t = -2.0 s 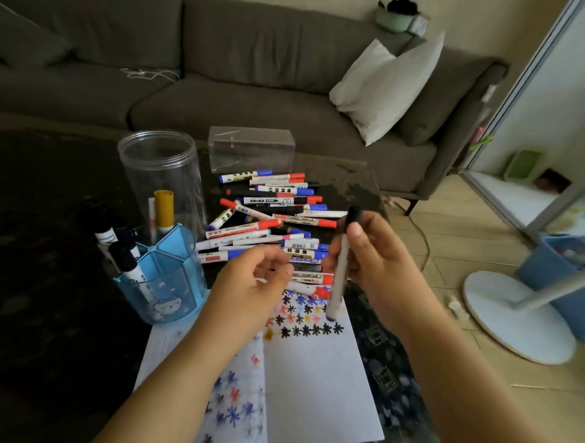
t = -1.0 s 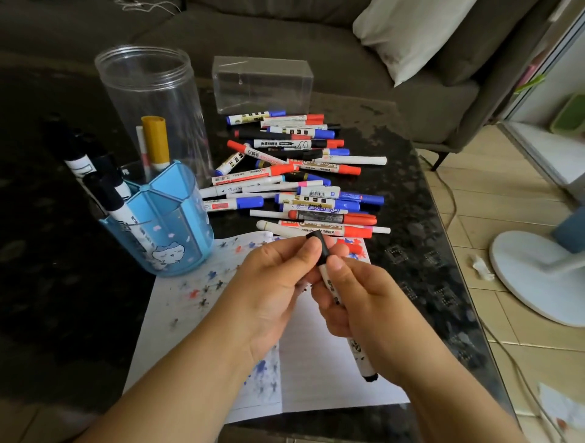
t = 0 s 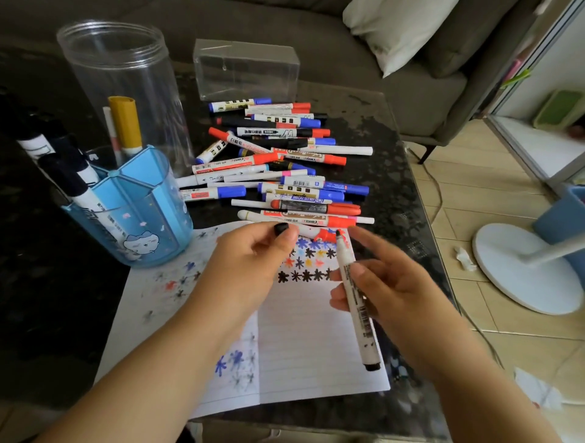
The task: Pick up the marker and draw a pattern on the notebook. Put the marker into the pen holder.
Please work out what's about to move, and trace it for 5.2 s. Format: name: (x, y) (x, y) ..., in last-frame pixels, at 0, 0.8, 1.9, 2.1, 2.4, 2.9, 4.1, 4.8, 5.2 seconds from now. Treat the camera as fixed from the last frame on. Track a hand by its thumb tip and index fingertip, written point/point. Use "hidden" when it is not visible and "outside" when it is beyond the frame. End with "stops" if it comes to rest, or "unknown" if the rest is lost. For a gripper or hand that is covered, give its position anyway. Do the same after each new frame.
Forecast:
white marker with black print: (357, 301) (423, 262) (417, 280) (416, 280) (419, 280) (437, 264) (209, 250) (110, 165) (125, 192)
blue pen holder: (133, 210) (133, 210) (133, 210) (133, 210) (133, 210) (133, 210) (133, 210) (143, 211) (148, 191)
left hand: (300, 225)/(307, 226) (336, 278)/(337, 260) (336, 277)/(337, 263) (337, 279)/(338, 263) (336, 277)/(336, 264) (303, 237)/(319, 230) (182, 226)/(178, 235) (82, 209)/(75, 199) (148, 223)/(148, 230)
right hand: (350, 265)/(340, 232) (357, 258)/(367, 257) (369, 259)/(390, 279) (370, 260)/(391, 279) (372, 260)/(391, 279) (386, 231)/(392, 256) (265, 230)/(285, 205) (82, 143)/(109, 165) (145, 187)/(132, 151)

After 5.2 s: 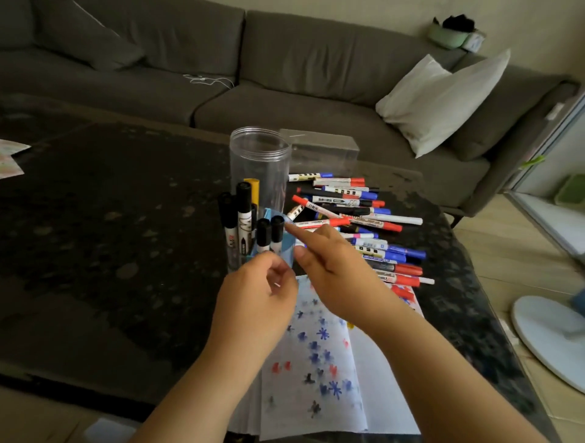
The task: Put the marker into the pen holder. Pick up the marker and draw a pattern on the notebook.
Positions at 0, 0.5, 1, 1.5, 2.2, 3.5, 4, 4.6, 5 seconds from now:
all-black marker: (350, 210) (350, 210) (351, 209) (415, 303) (420, 324) (403, 328) (407, 331) (439, 310) (438, 305)
blue pen holder: (274, 245) (263, 259) stops
left hand: (292, 270)/(295, 275) (353, 250)/(353, 244) (359, 244)/(361, 239) (390, 253)/(401, 264) (374, 250)/(381, 256) (350, 315)/(350, 297) (350, 316)/(350, 300) (352, 299)/(355, 282) (381, 313)/(385, 297)
right hand: (295, 244)/(283, 218) (375, 221)/(373, 206) (359, 213)/(359, 209) (409, 276)/(393, 280) (406, 299)/(395, 310) (363, 315)/(384, 331) (369, 318)/(393, 336) (396, 287)/(405, 306) (417, 284)/(419, 308)

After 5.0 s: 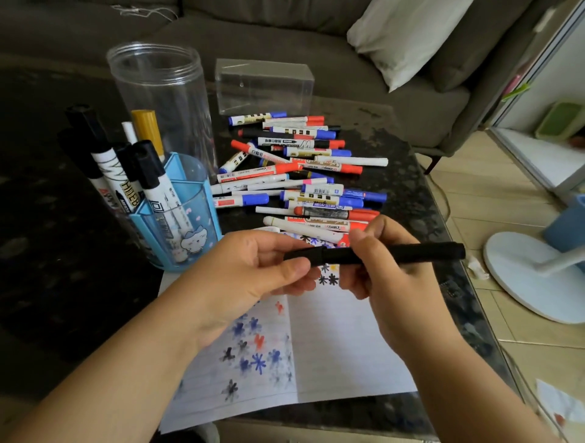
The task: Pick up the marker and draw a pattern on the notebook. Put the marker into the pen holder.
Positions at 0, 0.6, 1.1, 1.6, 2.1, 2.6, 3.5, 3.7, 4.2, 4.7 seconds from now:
all-black marker: (377, 254) (384, 259) (301, 252) hidden hidden hidden hidden hidden hidden hidden
white marker with barcode: (292, 142) (292, 142) (292, 142) (292, 142) (292, 142) (292, 142) (292, 142) (292, 142) (291, 145) (355, 142)
left hand: (305, 270)/(317, 250) (333, 271)/(344, 266) (299, 251)/(303, 248) unknown
right hand: (351, 229)/(357, 259) (354, 238)/(377, 267) (295, 278)/(284, 227) unknown

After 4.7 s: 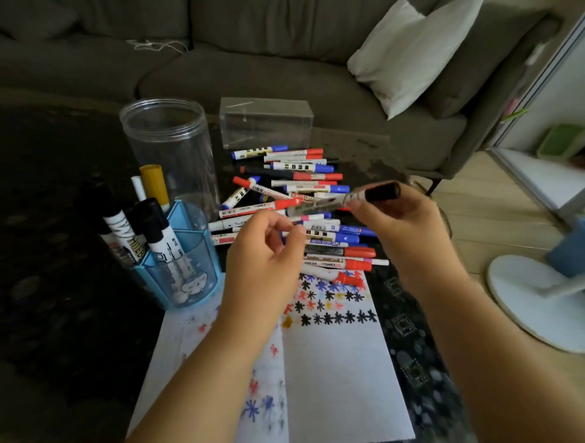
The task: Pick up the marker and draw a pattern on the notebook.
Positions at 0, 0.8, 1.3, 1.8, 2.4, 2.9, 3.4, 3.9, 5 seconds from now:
white marker with barcode: (344, 199) (356, 350) (358, 356) (336, 347) (344, 359) (357, 336) (344, 336) (350, 337) (399, 316)
left hand: (302, 225)/(299, 231) (337, 266)/(357, 279) (332, 274)/(366, 283) (293, 256)/(308, 260) (277, 314)/(277, 293) (274, 321)/(272, 307) (275, 323)/(274, 310) (275, 324)/(273, 312) (290, 289)/(306, 295)
right hand: (349, 200)/(352, 198) (337, 287)/(323, 324) (339, 293)/(321, 320) (315, 306)/(322, 346) (321, 341)/(310, 306) (300, 305)/(303, 329) (295, 319)/(315, 337) (296, 322)/(317, 341) (357, 289)/(363, 303)

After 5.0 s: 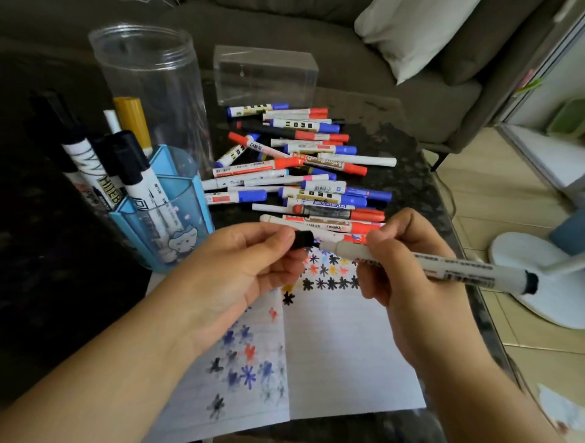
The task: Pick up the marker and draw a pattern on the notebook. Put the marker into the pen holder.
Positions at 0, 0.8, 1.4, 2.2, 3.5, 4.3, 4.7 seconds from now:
white marker with barcode: (428, 267) (437, 267) (312, 260) (154, 198) (109, 200) stops
black and gold marker with blue ends: (303, 171) (303, 171) (303, 171) hidden (304, 168) (360, 301) (336, 256)
blue marker cap: (324, 174) (324, 174) (324, 174) hidden (323, 169) (334, 228) (320, 229)
left hand: (293, 241)/(313, 248) (356, 269)/(357, 294) (307, 249)/(302, 252) (141, 244)/(142, 221) (285, 196)/(287, 183) (326, 217)/(367, 231) (331, 220)/(349, 235)
right hand: (375, 237)/(381, 255) (367, 246)/(392, 274) (292, 277)/(293, 244) (150, 181)/(172, 205) (306, 172)/(312, 172) (350, 230)/(319, 264) (320, 244)/(319, 272)

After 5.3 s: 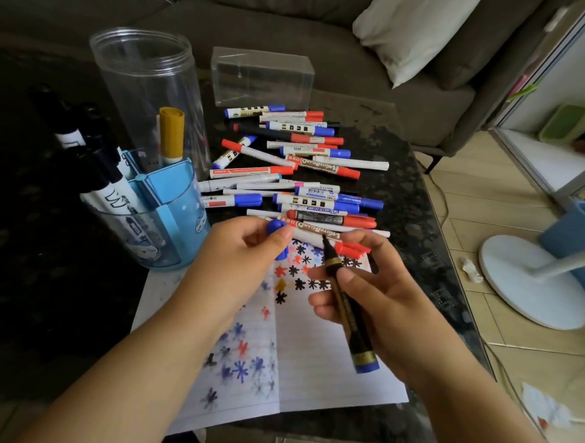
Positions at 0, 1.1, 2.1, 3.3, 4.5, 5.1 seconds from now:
black and gold marker with blue ends: (350, 306) (351, 303) (355, 297) (337, 251) (183, 198) (164, 189)
blue pen holder: (154, 217) (154, 217) (154, 217) (154, 217) (146, 193) (150, 217)
blue marker cap: (278, 237) (275, 270) (274, 269) (271, 249) (178, 176) (151, 159)
left hand: (291, 223)/(292, 235) (288, 270)/(277, 264) (286, 265)/(283, 251) (278, 249)/(287, 263) (171, 218)/(169, 209) (288, 231)/(289, 222)
right hand: (337, 273)/(325, 244) (306, 292)/(321, 308) (309, 282)/(325, 300) (314, 228)/(323, 258) (156, 173)/(164, 199) (342, 216)/(341, 195)

